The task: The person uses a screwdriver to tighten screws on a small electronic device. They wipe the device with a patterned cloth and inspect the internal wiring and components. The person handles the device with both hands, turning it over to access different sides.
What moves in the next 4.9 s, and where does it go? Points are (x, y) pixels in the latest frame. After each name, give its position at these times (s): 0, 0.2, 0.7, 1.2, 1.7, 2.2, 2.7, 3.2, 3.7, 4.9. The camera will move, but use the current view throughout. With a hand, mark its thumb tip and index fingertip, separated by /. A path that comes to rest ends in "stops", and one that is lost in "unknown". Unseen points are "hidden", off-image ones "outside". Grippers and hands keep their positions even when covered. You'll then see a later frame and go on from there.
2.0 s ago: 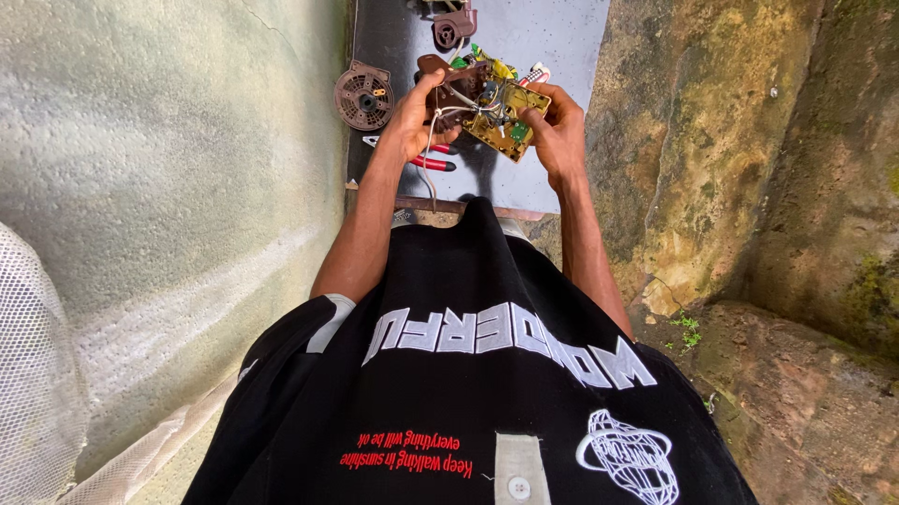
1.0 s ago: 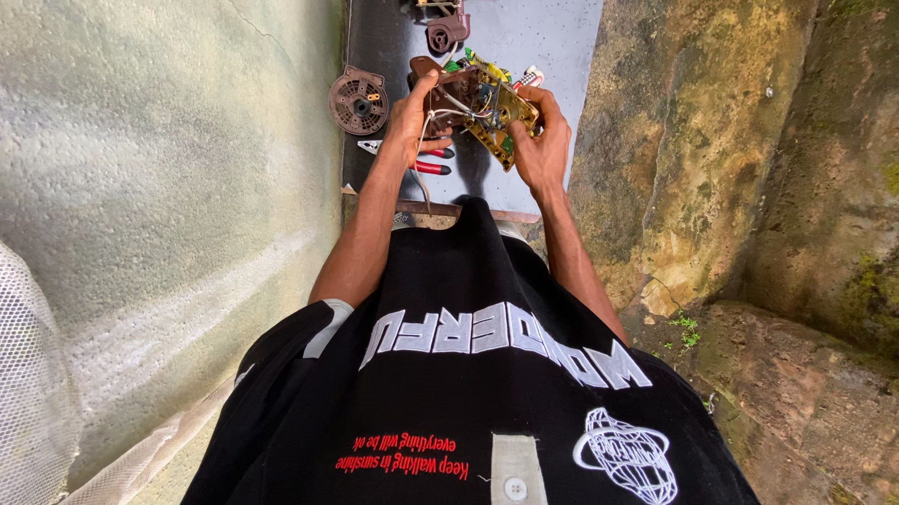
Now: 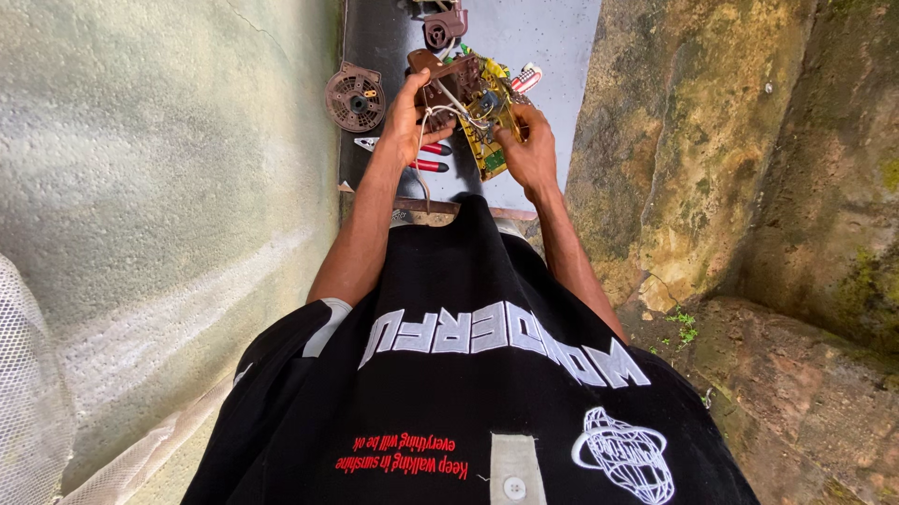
gold panel with circuit boards: (492, 132) (496, 133) (490, 141) (469, 141) (471, 132) (474, 127) (479, 133) (485, 139) (474, 133) (471, 137)
round brown vented cover: (355, 98) (355, 98) (355, 98) (355, 98) (355, 98) (359, 98) (362, 98) (386, 69) (399, 39) (399, 39)
left hand: (421, 73)/(437, 87) (428, 74)/(443, 90) (432, 75)/(434, 99) (453, 66)/(426, 86) (413, 131)/(408, 132) (363, 92)/(375, 90) (355, 92)/(344, 88) (361, 85)/(345, 72) (422, 109)/(409, 123) (423, 101)/(405, 65)
right hand: (499, 135)/(507, 111) (513, 129)/(510, 117) (512, 135)/(509, 116) (478, 119)/(481, 90) (481, 105)/(469, 92) (485, 108)/(476, 97) (493, 114)/(483, 106) (496, 123)/(488, 117) (490, 114)/(477, 111) (499, 128)/(481, 121)

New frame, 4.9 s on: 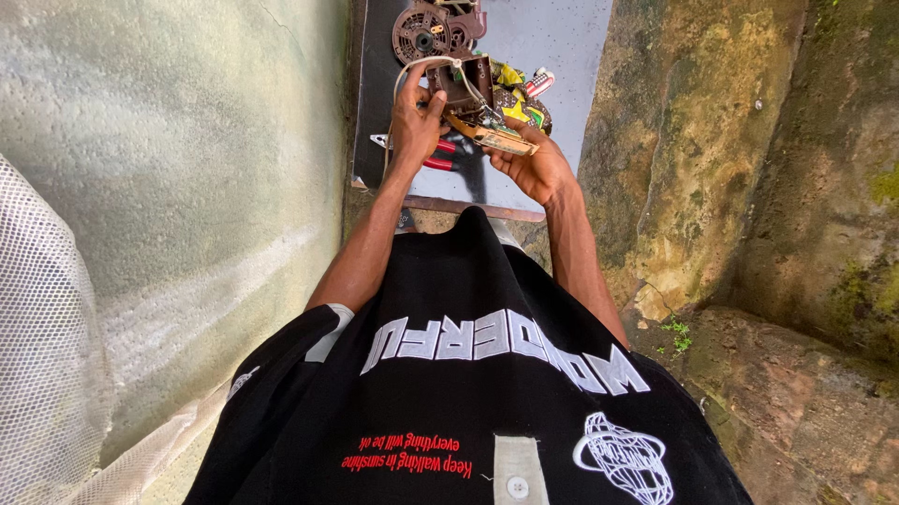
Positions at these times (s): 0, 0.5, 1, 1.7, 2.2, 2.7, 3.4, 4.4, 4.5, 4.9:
brown plastic housing with white cord: (462, 84) (469, 85) (473, 77) (476, 77) (478, 76) (476, 81) (479, 75) (481, 69) (482, 68) (481, 56)
gold panel with circuit boards: (492, 133) (489, 139) (492, 132) (501, 132) (501, 130) (499, 143) (494, 147) (502, 123) (503, 123) (506, 107)
left hand: (444, 97)/(428, 61) (452, 99)/(440, 62) (456, 90)/(439, 59) (461, 88)/(458, 66) (460, 88)/(457, 75) (462, 94)/(460, 81) (466, 95)/(464, 84) (463, 79)/(462, 80) stops
right hand: (520, 125)/(501, 118) (513, 140)/(499, 118) (511, 140)/(509, 96) (521, 136)/(514, 88) (521, 135)/(511, 76) (481, 109)/(494, 109) (478, 103)/(483, 102) (491, 114)/(509, 74) (490, 114)/(511, 73) (494, 132)/(535, 67)

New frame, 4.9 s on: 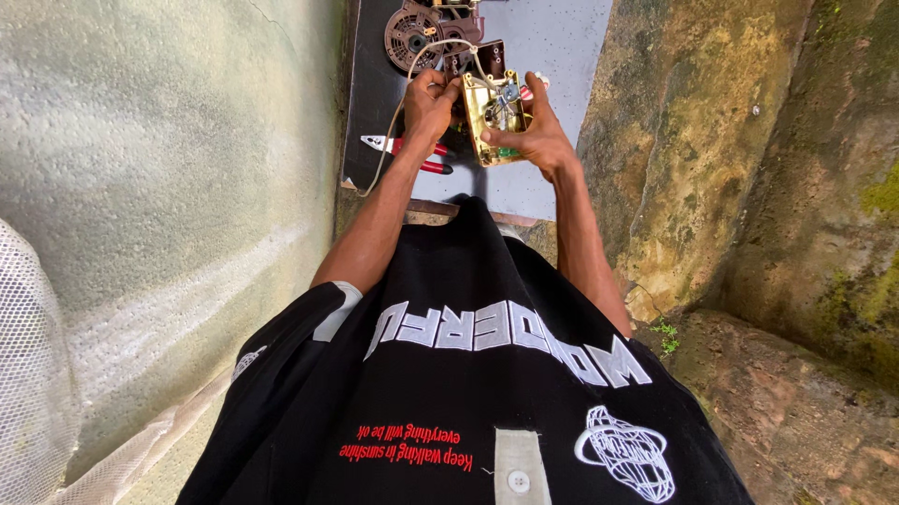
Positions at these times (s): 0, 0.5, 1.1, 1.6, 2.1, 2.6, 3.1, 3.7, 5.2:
brown plastic housing with white cord: (473, 62) (479, 71) (476, 83) (470, 83) (465, 73) (468, 75) (471, 70) (474, 75) (463, 78)
gold panel with circuit boards: (496, 116) (492, 121) (499, 126) (505, 117) (514, 84) (520, 99) (496, 120) (492, 131) (482, 136)
left hand: (457, 81)/(454, 87) (465, 84)/(456, 90) (457, 86)/(451, 82) (447, 77)/(437, 56) (437, 85)/(439, 64) (444, 96)/(442, 73) (450, 97)/(450, 82) (453, 93)/(452, 87) (448, 93)/(434, 59)
right hand: (483, 142)/(527, 75) (475, 160)/(528, 95) (495, 171)/(521, 91) (506, 154)/(517, 97) (526, 99)/(531, 60) (514, 107)/(524, 94) (494, 132)/(505, 97) (492, 146)/(512, 100) (479, 84)/(485, 79)

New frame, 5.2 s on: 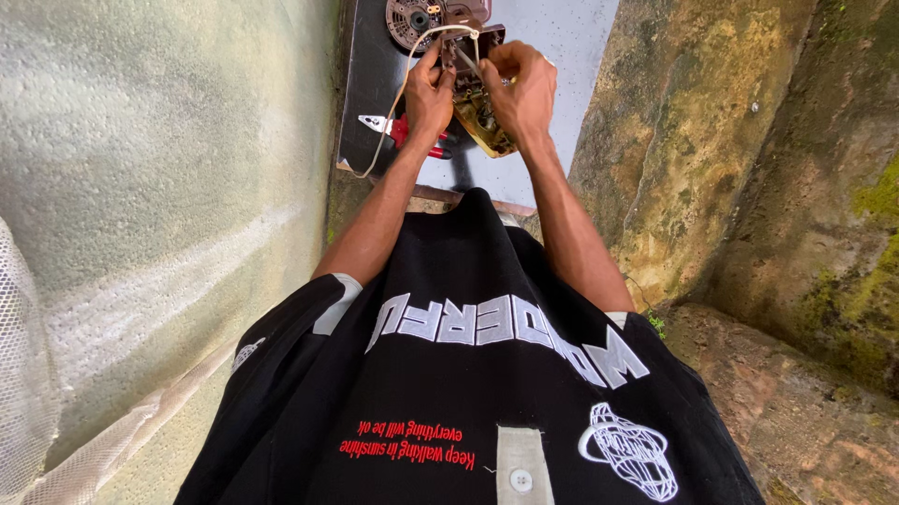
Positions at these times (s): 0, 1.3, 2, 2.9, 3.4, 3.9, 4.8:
left hand: (450, 74)/(437, 37) (454, 79)/(444, 48) (453, 78)/(447, 48) (437, 47)/(424, 36) (448, 48)/(450, 49) (467, 47)/(464, 46) (449, 88)/(446, 79)
right hand: (485, 66)/(491, 60) (475, 42)/(477, 40) (469, 42)/(475, 43) (478, 58)/(474, 45) (468, 64)/(472, 53) (475, 72)/(473, 47) (475, 66)/(475, 62)

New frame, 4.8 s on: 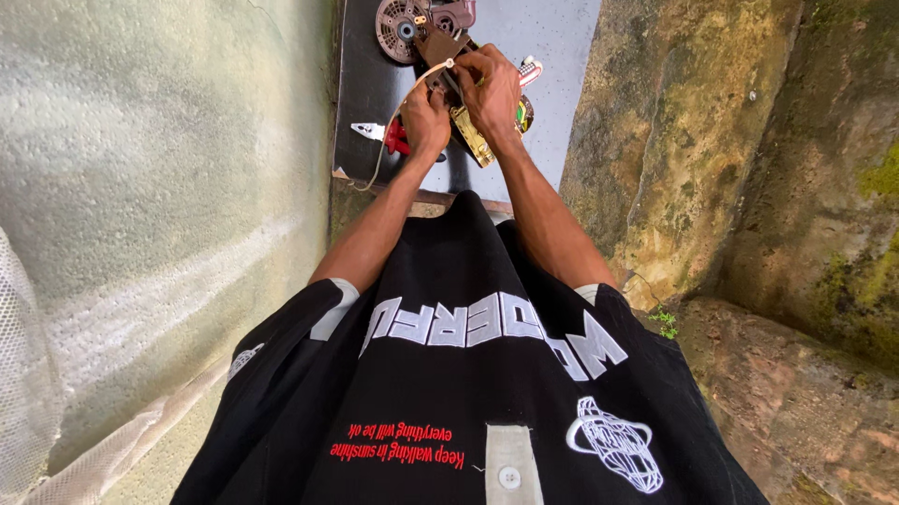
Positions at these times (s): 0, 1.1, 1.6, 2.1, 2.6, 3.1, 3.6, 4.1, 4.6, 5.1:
brown plastic housing with white cord: (444, 63) (450, 68) (449, 54) (446, 50) (437, 50) (429, 42) stops
gold panel with circuit boards: (473, 135) (476, 136) (480, 131) (482, 110) (481, 101) (477, 87) (469, 84) (470, 81) stops
left hand: (439, 92)/(435, 84) (444, 82)/(424, 73) (447, 74)/(452, 79) (438, 73)/(445, 80) (438, 79)/(443, 77) (427, 76)/(430, 75) (423, 76)/(427, 71) (427, 79)/(425, 68) (446, 103)/(430, 69) (427, 87)/(433, 78)
right hand: (460, 68)/(461, 64) (466, 91)/(476, 65) (467, 84)/(475, 60) (471, 147)/(506, 81) (484, 145)/(506, 75) (475, 135)/(505, 61) (466, 136)/(497, 60) (465, 135)/(495, 57) (469, 135)/(498, 53) (471, 130)/(499, 46)

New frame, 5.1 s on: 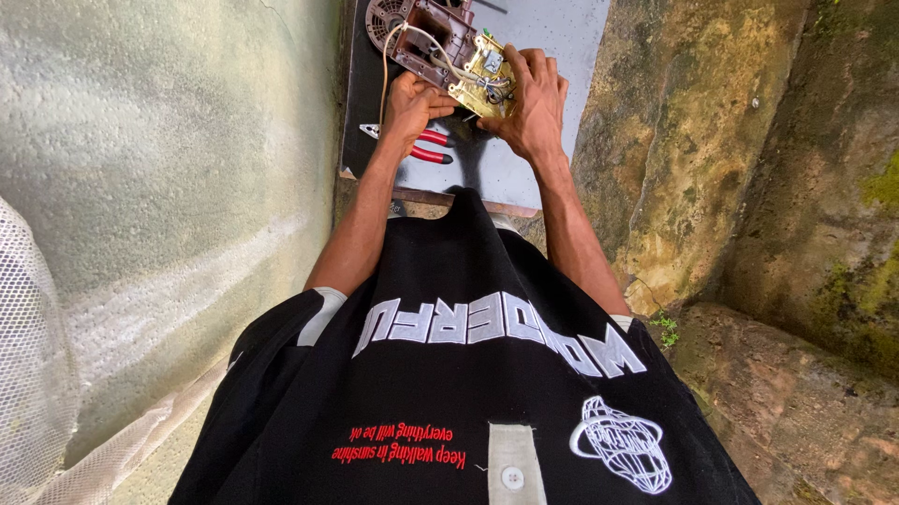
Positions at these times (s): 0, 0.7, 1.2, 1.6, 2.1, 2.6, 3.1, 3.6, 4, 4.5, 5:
brown plastic housing with white cord: (433, 41) (432, 38) (433, 39) (431, 37) (429, 53) (428, 42) (438, 38) (460, 20) (461, 33) (464, 26) (465, 22)
gold panel with circuit boards: (485, 79) (483, 74) (481, 75) (481, 75) (480, 117) (468, 118) (466, 120) (450, 111) (450, 121) (457, 115) (456, 112)
left hand: (435, 88)/(442, 79) (437, 81)/(442, 78) (436, 80)/(441, 76) (451, 86)/(440, 65) (436, 101)/(424, 66) (430, 91)/(420, 62) (434, 85)/(411, 53) (436, 65)/(424, 18) (438, 79)/(426, 23) (443, 76)/(428, 20) (443, 71)/(436, 28)
right hand: (479, 131)/(508, 48) (480, 125)/(507, 41) (483, 125)/(504, 42) (478, 127)/(499, 44) (474, 58)/(469, 43) (469, 59)/(466, 51) (475, 63)/(470, 55) (486, 61)/(493, 49) (481, 80)/(490, 65) (485, 74)/(493, 56) (484, 75)/(494, 54)

